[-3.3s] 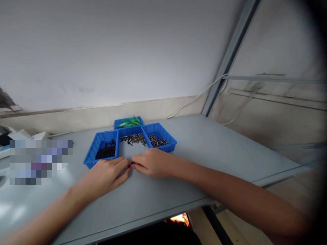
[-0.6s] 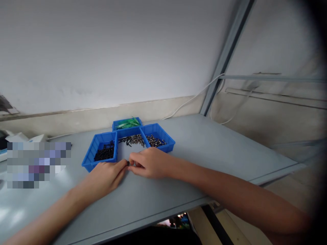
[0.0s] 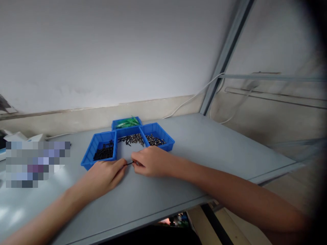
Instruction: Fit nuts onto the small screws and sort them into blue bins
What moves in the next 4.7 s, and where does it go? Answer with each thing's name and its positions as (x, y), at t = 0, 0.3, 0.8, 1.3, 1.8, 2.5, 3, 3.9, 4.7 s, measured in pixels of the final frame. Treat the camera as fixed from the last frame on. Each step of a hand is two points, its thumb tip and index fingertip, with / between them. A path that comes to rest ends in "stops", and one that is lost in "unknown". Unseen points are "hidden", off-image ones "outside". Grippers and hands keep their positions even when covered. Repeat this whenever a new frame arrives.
left hand: (125, 168)/(124, 170) (127, 171)/(126, 173) (127, 173)/(123, 176) (126, 173)/(125, 176) (126, 171)/(122, 175) (126, 171)/(120, 176) (126, 172)/(124, 175) (128, 174)/(126, 177) (127, 170)/(126, 173)
right hand: (135, 165)/(138, 164) (134, 170)/(137, 168) (133, 171)/(134, 172) (132, 173)/(136, 171) (136, 168)/(139, 167) (135, 168)/(138, 168) (133, 171)/(136, 170) stops

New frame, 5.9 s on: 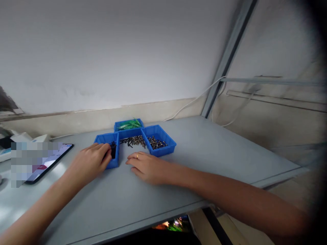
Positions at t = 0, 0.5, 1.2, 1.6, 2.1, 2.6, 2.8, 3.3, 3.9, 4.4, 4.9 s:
left hand: (109, 152)/(107, 156) (123, 170)/(116, 176) (127, 181)/(122, 187) (127, 181)/(123, 186) (128, 180)/(124, 184) (128, 178)/(123, 182) (128, 178)/(123, 182) (128, 178)/(125, 181) (128, 177)/(124, 183) (128, 176)/(124, 180) (128, 172)/(123, 174)
right hand: (132, 167)/(127, 166) (125, 171)/(126, 156) (125, 169)/(127, 152) (125, 169)/(127, 153) (127, 168)/(128, 155) (125, 166)/(130, 149) (125, 165)/(129, 149) (126, 164)/(129, 149) (127, 164)/(129, 151) (128, 163)/(130, 149) (134, 171)/(130, 174)

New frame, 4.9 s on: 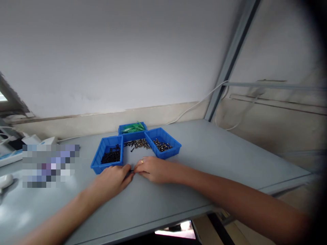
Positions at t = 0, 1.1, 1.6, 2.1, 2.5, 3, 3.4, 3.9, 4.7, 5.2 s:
small black screw: (131, 171) (134, 169) (134, 167) (134, 169) (134, 170) (135, 172) (135, 171) (138, 173) (135, 169) (136, 168)
left hand: (132, 174)/(127, 177) (133, 174)/(129, 175) (130, 170)/(129, 170) (132, 171)/(130, 173) (131, 173)/(130, 173) (133, 173)/(134, 175) (134, 175)/(132, 177) (136, 176)/(136, 179) (133, 172)/(131, 175) (132, 172)/(131, 175)
right hand: (138, 174)/(134, 176) (145, 154)/(139, 151) (140, 166)/(138, 163) (138, 169)/(140, 170) (139, 172)/(141, 172) (138, 173)/(138, 174) (137, 172)/(141, 174) (139, 176)/(141, 177) (139, 170)/(141, 170) (140, 171)/(143, 172)

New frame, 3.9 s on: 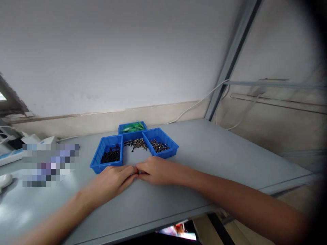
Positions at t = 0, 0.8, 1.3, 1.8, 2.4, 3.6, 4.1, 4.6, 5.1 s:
small black screw: (138, 173) (135, 169) (136, 168) (135, 168) (136, 170) (136, 167) (139, 174) (135, 166) hidden
left hand: (135, 176)/(135, 179) (133, 172)/(131, 175) (132, 172)/(131, 175) (134, 171)/(134, 177) (132, 174)/(129, 177) (133, 174)/(131, 178) (135, 178)/(133, 180) (132, 172)/(130, 177) (111, 152)/(105, 155)
right hand: (139, 176)/(141, 177) (139, 170)/(141, 170) (140, 171)/(143, 172) (135, 173)/(143, 173) (138, 172)/(143, 173) (137, 173)/(142, 171) (138, 178)/(140, 177) (137, 172)/(141, 172) (131, 179)/(130, 170)

